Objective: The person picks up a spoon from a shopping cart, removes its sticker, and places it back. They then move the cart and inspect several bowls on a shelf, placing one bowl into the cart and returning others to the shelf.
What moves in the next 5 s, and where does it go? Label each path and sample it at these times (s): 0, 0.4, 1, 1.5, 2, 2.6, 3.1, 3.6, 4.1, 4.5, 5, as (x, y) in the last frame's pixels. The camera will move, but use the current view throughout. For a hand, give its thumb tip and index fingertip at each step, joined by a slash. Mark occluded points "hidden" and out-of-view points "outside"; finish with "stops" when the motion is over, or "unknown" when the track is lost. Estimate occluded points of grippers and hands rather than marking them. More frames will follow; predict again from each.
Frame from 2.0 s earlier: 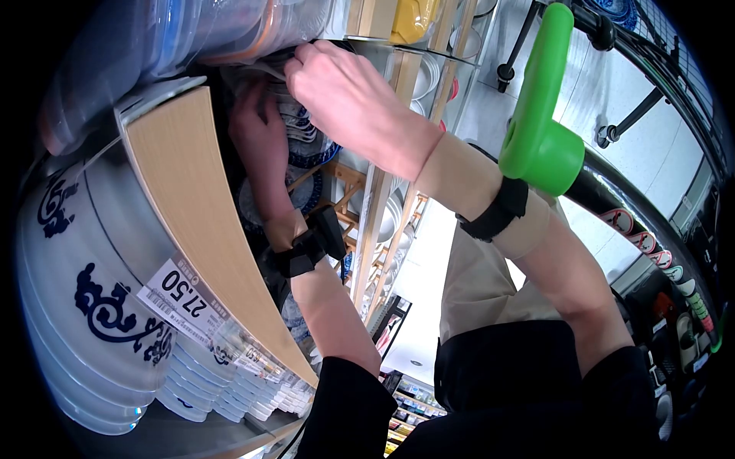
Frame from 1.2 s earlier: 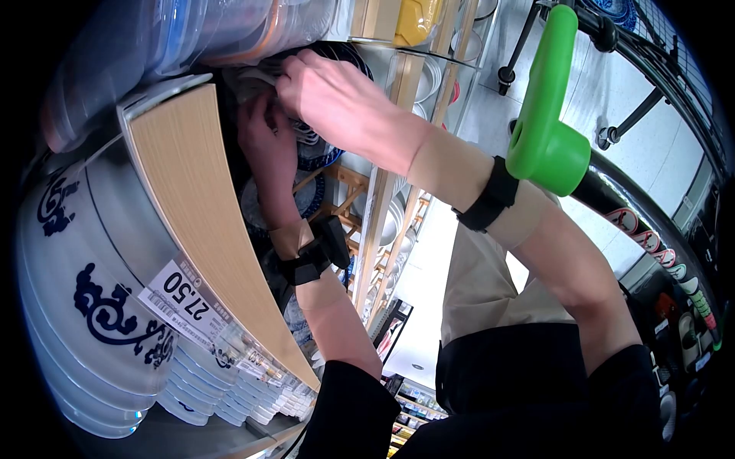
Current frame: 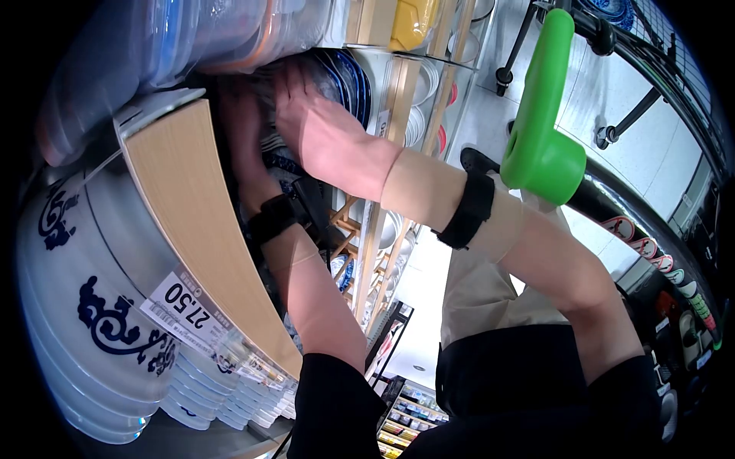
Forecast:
left hand: (241, 73)/(231, 67) (237, 71)/(227, 65) (228, 77)/(224, 72) (264, 116)/(250, 107) (313, 120)/(279, 92) (317, 145)/(283, 124) (328, 160)/(292, 133) (413, 278)/(385, 247) (455, 323)/(446, 312) (460, 341)/(452, 332) (476, 342)/(470, 335)
right hand: (296, 122)/(288, 76) (293, 136)/(287, 80) (295, 152)/(291, 90) (313, 186)/(301, 134) (309, 126)/(281, 97) (332, 161)/(305, 131) (316, 160)/(294, 134) (437, 250)/(405, 222) (560, 261)/(548, 233) (536, 317)/(521, 301) (628, 322)/(647, 329)

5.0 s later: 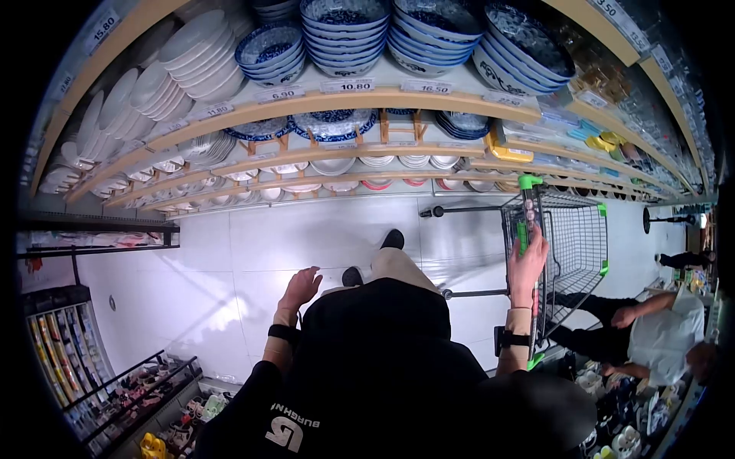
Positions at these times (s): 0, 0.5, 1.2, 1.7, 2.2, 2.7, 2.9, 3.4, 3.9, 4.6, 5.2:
wire shopping cart with green trim: (560, 250) (570, 245) (571, 238) (567, 235) (562, 238) (552, 223) stops
left hand: (321, 277)/(318, 269) (491, 199)/(498, 192) (543, 229)/(533, 219) (539, 227)/(522, 213) (521, 213)/(525, 198) (321, 165)/(315, 156) (298, 132)/(290, 128) (293, 125)/(289, 121) (293, 120)/(291, 114) (291, 119)/(292, 112) (296, 119)/(298, 114)
right hand: (519, 242)/(536, 224) (523, 219)/(532, 222) (518, 219)/(521, 217) (516, 220)/(520, 213) (512, 218)/(520, 217) (450, 182)/(452, 174) (399, 144)/(400, 141) (377, 114)/(384, 108) (375, 114)/(381, 106) (370, 109)/(378, 108) (365, 108)/(376, 105)

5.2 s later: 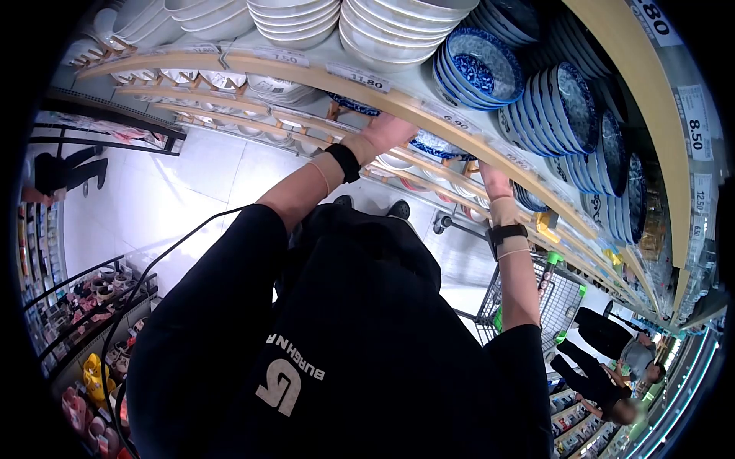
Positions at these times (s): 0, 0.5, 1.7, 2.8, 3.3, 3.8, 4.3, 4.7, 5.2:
left hand: (415, 122)/(415, 114) (431, 118)/(428, 112) (336, 75)/(332, 68) (332, 83)/(328, 71) (331, 87)/(324, 74) (337, 108)/(335, 99) (380, 192)/(376, 181) (466, 234)/(465, 226) (555, 297)/(556, 292)
right hand: (477, 146)/(482, 144) (476, 147)/(479, 145) (407, 115)/(417, 105) (406, 116)/(416, 112) (405, 117)/(417, 115) (409, 147)/(411, 135) (426, 219)/(425, 206) (492, 252)/(493, 241) (568, 295)/(567, 295)

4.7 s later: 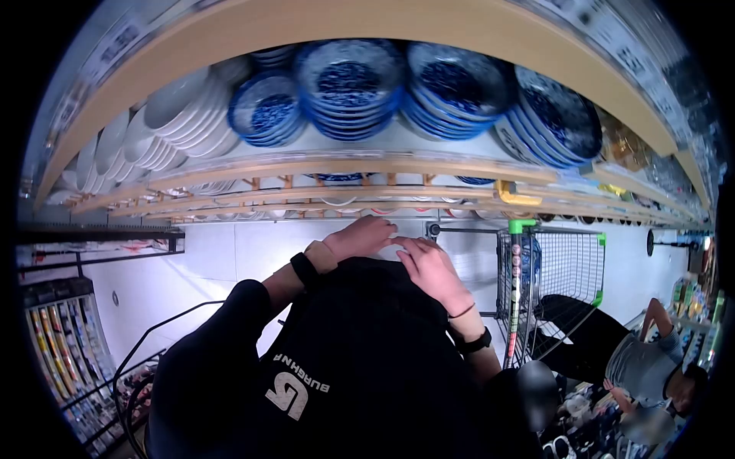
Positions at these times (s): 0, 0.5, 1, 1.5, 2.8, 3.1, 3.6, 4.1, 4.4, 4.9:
small blue-and-white patterned bowl: hidden (535, 256) (535, 256) (535, 256) (525, 257) (527, 257) (531, 260) (570, 270) (573, 265) (570, 261)
left hand: (392, 243)/(391, 235) (525, 271)/(526, 265) (524, 274)/(523, 268) (529, 274)/(526, 270) (538, 270)/(546, 260) (540, 267)/(546, 260) (589, 265)/(589, 255) (582, 265)/(574, 244) (572, 264)/(574, 253) (568, 260)/(591, 245)
right hand: (401, 254)/(399, 243) (543, 262)/(543, 262) (531, 280)/(533, 279) (555, 262)/(554, 264) (532, 268)/(535, 266) (534, 266)/(538, 263) (535, 272)/(541, 268) (581, 279)/(582, 273) (591, 278)/(590, 272) (570, 276)/(591, 255)

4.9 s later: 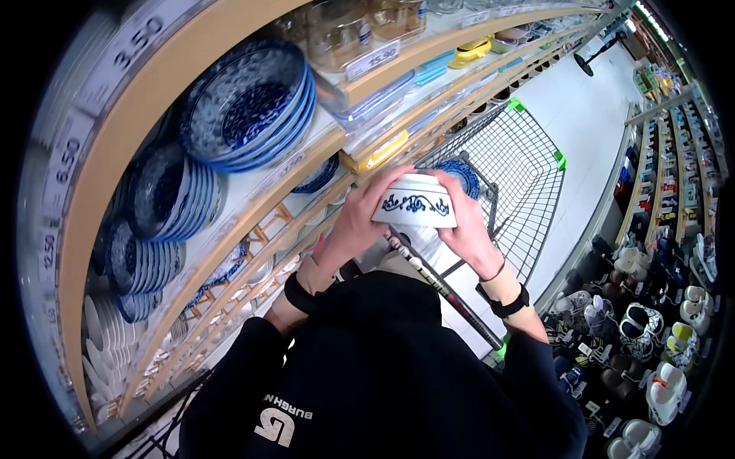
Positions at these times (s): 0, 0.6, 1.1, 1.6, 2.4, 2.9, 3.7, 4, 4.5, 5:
small blue-and-white patterned bowl: (413, 201) (376, 251) (381, 223) (374, 224) (379, 235) (379, 240) (377, 240) (363, 231) (343, 223) (360, 203)
left hand: (402, 205)/(411, 167) (363, 232)/(355, 209) (359, 228)/(355, 193) (388, 275)/(367, 180) (401, 273)/(342, 216) (403, 276)/(350, 227) (398, 273)/(346, 228) (384, 264)/(324, 189) (308, 233)/(324, 175) (311, 165)/(374, 179)
right hand: (435, 212)/(431, 172) (388, 231)/(389, 204) (388, 220)/(391, 188) (373, 216)/(362, 204) (391, 198)/(347, 193) (385, 197)/(342, 201) (384, 200)/(341, 201) (357, 224)/(346, 205) (369, 207)/(379, 192) (379, 196)/(374, 199)

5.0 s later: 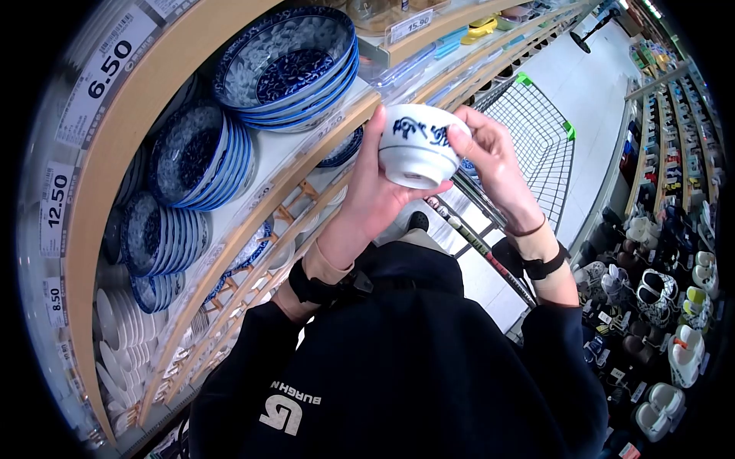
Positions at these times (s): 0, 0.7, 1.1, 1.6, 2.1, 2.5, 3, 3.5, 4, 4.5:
small blue-and-white patterned bowl: (420, 146) (410, 156) (393, 185) (430, 221) (447, 250) (433, 263) (368, 316) (271, 370) (239, 350) (200, 324)
left hand: (373, 107)/(428, 126) (361, 122)/(416, 127) (349, 158)/(395, 152) (407, 192)/(425, 197) (424, 248)/(435, 221) (413, 289)/(428, 246) (353, 333)/(349, 309) (270, 382)/(244, 367) (234, 350)/(215, 331) (201, 337)/(195, 320)
right hand: (447, 131)/(437, 139) (422, 182)/(429, 175) (427, 183)/(431, 166) (436, 211)/(434, 213) (457, 239)/(451, 229) (458, 258)/(438, 233) (393, 302)/(360, 286) (289, 357)/(258, 349) (235, 342)/(219, 324) (223, 346)/(207, 350)

